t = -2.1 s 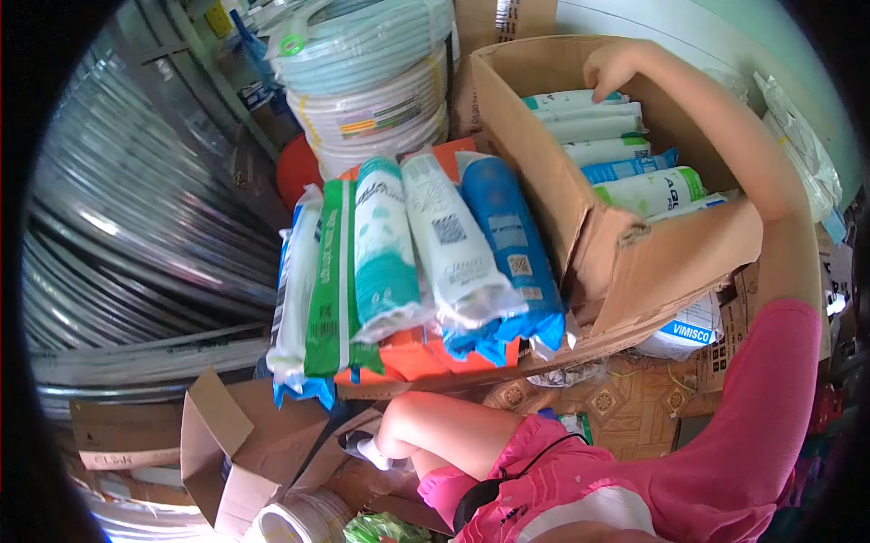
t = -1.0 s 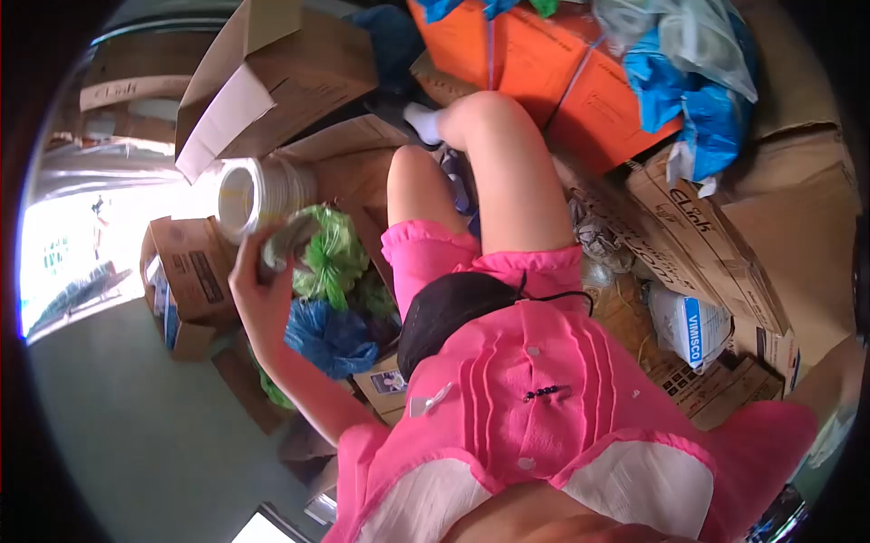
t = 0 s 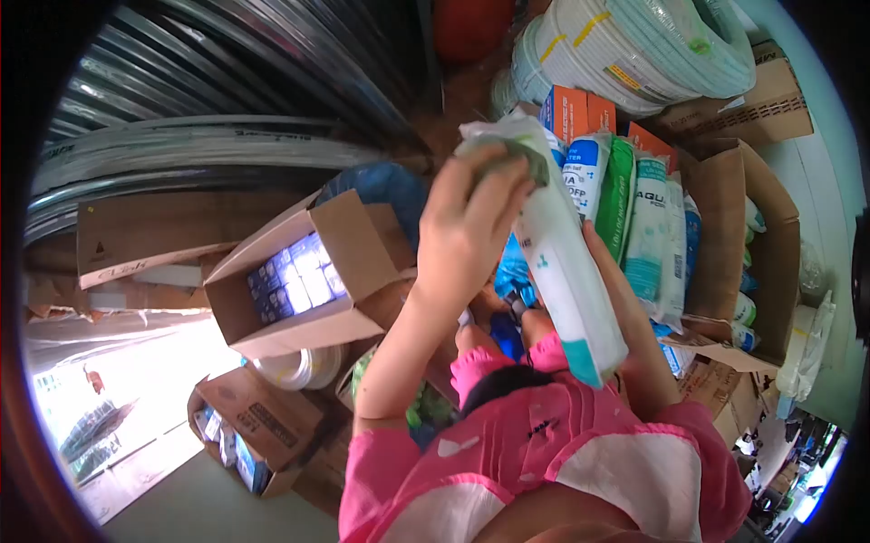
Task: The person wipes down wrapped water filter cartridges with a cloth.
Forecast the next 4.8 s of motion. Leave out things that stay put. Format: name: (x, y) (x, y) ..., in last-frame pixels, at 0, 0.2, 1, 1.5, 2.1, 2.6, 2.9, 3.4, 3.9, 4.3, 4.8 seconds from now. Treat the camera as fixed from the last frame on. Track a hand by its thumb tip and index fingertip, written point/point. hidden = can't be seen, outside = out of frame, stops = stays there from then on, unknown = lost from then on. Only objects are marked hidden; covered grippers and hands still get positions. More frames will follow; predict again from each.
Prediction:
grey-green cloth: (514, 159) (548, 211) hidden hidden (653, 153) (660, 203) (658, 287) (627, 223) (601, 208) (590, 309) (581, 269)
teal and white wrapped filter cartridge: (555, 251) (553, 244) (597, 229) (660, 230) (648, 220) (645, 234) (655, 217) (636, 197) (581, 217) (539, 213) (549, 222)
left hand: (526, 209)/(532, 183) (556, 252)/(570, 230) (412, 257)/(421, 215) (368, 196)/(367, 167) (655, 165)/(651, 135) (659, 231)/(661, 214) (650, 291)/(660, 275) (621, 226)/(625, 208) (596, 212)/(599, 188) (587, 309)/(589, 292) (578, 282)/(577, 261)
right hand: (588, 226)/(537, 236) (587, 220)/(543, 226) (623, 204)/(580, 212) (688, 201)/(648, 194) (671, 199)/(635, 196) (669, 215)/(640, 198) (679, 198)/(644, 181) (665, 178)/(619, 167) (613, 191)/(572, 186) (574, 190)/(538, 185) (581, 189)/(532, 200)

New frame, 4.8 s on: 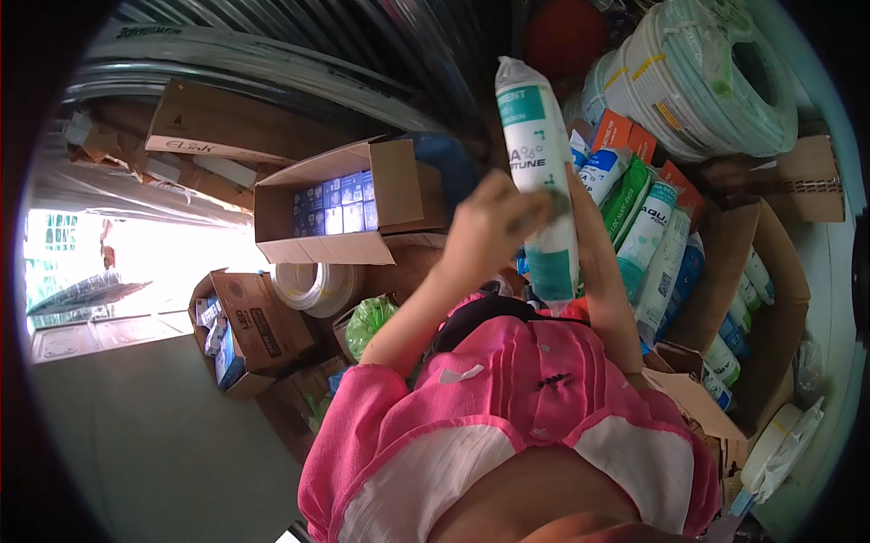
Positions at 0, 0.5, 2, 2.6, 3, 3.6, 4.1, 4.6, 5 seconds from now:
grey-green cloth: (544, 206) (555, 159) (573, 144) (615, 199) (610, 154) (570, 108) (565, 125) (578, 187) (558, 262)
teal and white wrapped filter cartridge: (540, 183) (557, 195) (576, 219) (610, 200) (599, 201) (584, 205) (575, 205) (583, 196) (610, 203)
left hand: (539, 217)/(541, 199) (553, 175)/(554, 154) (582, 156)/(580, 139) (609, 209)/(614, 191) (610, 163)/(613, 145) (577, 126)/(577, 109) (570, 136)/(567, 120) (578, 198)/(581, 184) (562, 262)/(571, 248)
right hand: (570, 165)/(532, 165) (583, 174)/(547, 170) (607, 181)/(562, 187) (650, 174)/(605, 162) (639, 177)/(593, 167) (612, 169)/(571, 168) (603, 167)/(563, 168) (618, 163)/(579, 157) (647, 175)/(612, 161)

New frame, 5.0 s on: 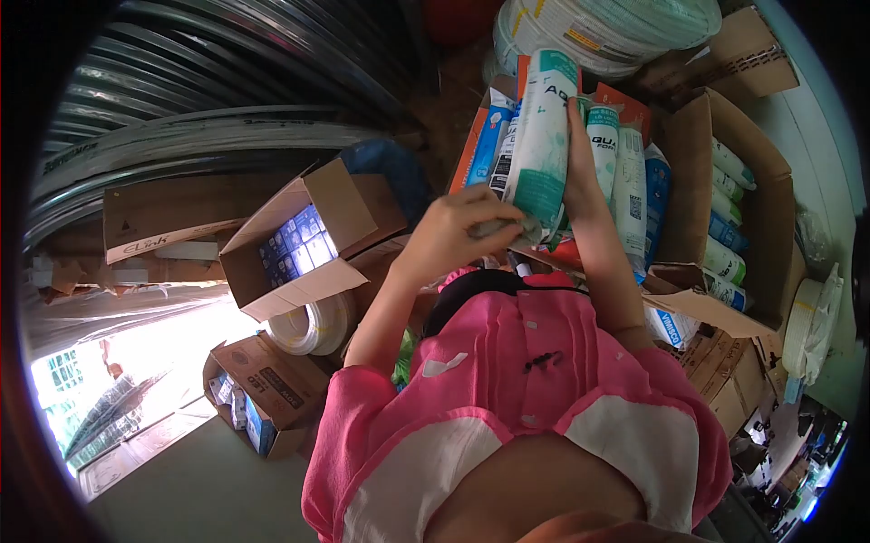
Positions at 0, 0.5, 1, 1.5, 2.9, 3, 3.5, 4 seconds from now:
grey-green cloth: (506, 228) (499, 157) (496, 140) (533, 186) (558, 183) (566, 223) (486, 201) (511, 202)
teal and white wrapped filter cartridge: (542, 147) (517, 167) (503, 169) (518, 170) (556, 186) (575, 177) (566, 160) (562, 160)
left hand: (510, 226)/(514, 209) (495, 163)/(493, 148) (506, 155)/(498, 142) (528, 190)/(528, 177) (560, 184)/(553, 170) (562, 216)/(559, 201) (473, 190)/(475, 185) (497, 191)/(499, 186)
right hand: (570, 104)/(529, 104) (537, 126)/(500, 140) (528, 130)/(494, 147) (547, 130)/(507, 142) (567, 140)/(554, 116) (577, 136)/(571, 116) (563, 139)/(577, 116) (565, 131)/(573, 114)

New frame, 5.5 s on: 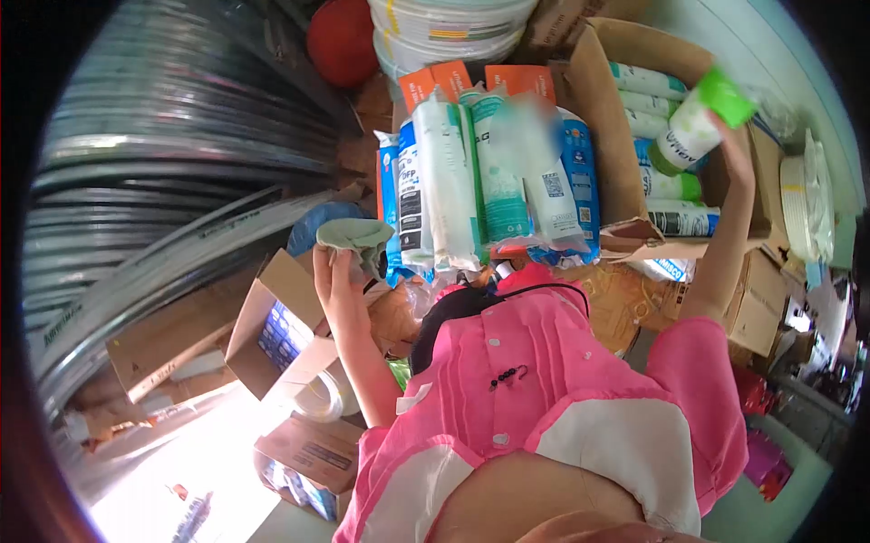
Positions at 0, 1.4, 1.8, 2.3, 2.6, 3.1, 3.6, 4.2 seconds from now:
grey-green cloth: (356, 242) (326, 224) (289, 204) (292, 196) (390, 248) (381, 245) (340, 232) (334, 214)
lime green and white wrapped filter cartridge: (699, 125) (368, 237) (375, 250) (369, 250) (361, 227) (332, 198) (317, 179) (327, 197)
left hand: (343, 249)/(337, 229) (343, 226)/(334, 202) (304, 208)/(295, 189) (311, 200)/(303, 185) (386, 248)/(383, 230) (382, 245)/(376, 232) (341, 227)/(334, 214) (339, 205)/(325, 194)
right hand: (711, 112)/(709, 96) (355, 144)/(322, 183) (356, 160)/(330, 201) (346, 159)/(328, 202) (344, 141)/(330, 181) (328, 111)/(314, 145) (320, 81)/(300, 114) (338, 133)/(306, 165)

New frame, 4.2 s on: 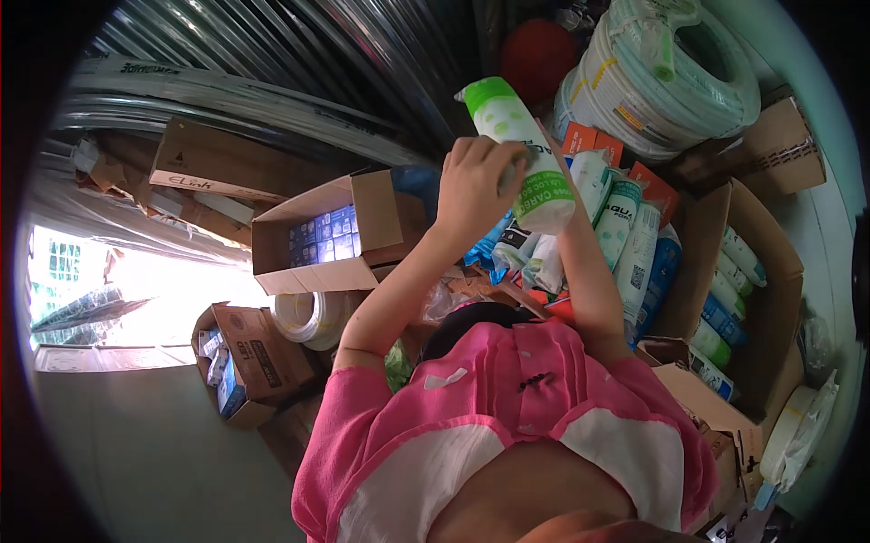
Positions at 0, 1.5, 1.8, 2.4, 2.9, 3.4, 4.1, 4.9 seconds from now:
grey-green cloth: (514, 168) (479, 103) (476, 109) (483, 130) (488, 128) (472, 107) (487, 131) (501, 127)
lime green and white wrapped filter cartridge: (521, 153) (509, 150) (503, 152) (501, 153) (506, 149) (515, 163) (512, 167) (514, 145)
left hand: (523, 166)/(520, 151) (490, 108)/(485, 98) (488, 114)/(482, 104) (498, 136)/(493, 127) (503, 137)/(502, 126) (491, 118)/(489, 110) (494, 127)/(493, 114) (520, 138)/(517, 127)
right hand: (540, 122)/(503, 123) (513, 115)/(492, 115) (511, 112)/(484, 120) (508, 120)/(479, 129) (512, 111)/(482, 120) (521, 127)/(480, 140) (514, 136)/(497, 138) (526, 106)/(495, 111)

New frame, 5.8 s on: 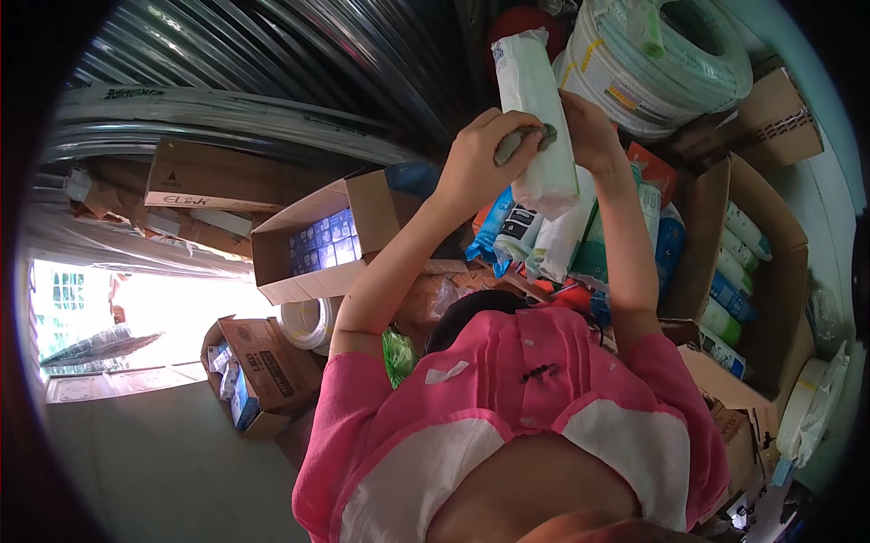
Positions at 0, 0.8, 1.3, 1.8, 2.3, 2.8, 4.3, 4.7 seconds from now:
grey-green cloth: (525, 141) (510, 133) (548, 209) (550, 219) (547, 183) (498, 111) (485, 110) (478, 98)
lime green and white wrapped filter cartridge: (536, 125) (530, 145) (533, 138) (528, 137) (529, 135) (526, 143) (520, 154) (531, 173)
left hand: (536, 143)/(538, 130) (526, 146)/(531, 129) (555, 211)/(564, 200) (552, 214)/(561, 202) (534, 188)/(550, 179) (505, 110)/(514, 98) (498, 129)/(500, 112) (489, 95)/(487, 82)
right hand: (560, 85)/(529, 92) (548, 105)/(510, 109) (551, 98)/(514, 107) (535, 105)/(507, 119) (546, 97)/(514, 107) (536, 105)/(507, 120) (544, 109)/(502, 110) (546, 123)/(511, 134)

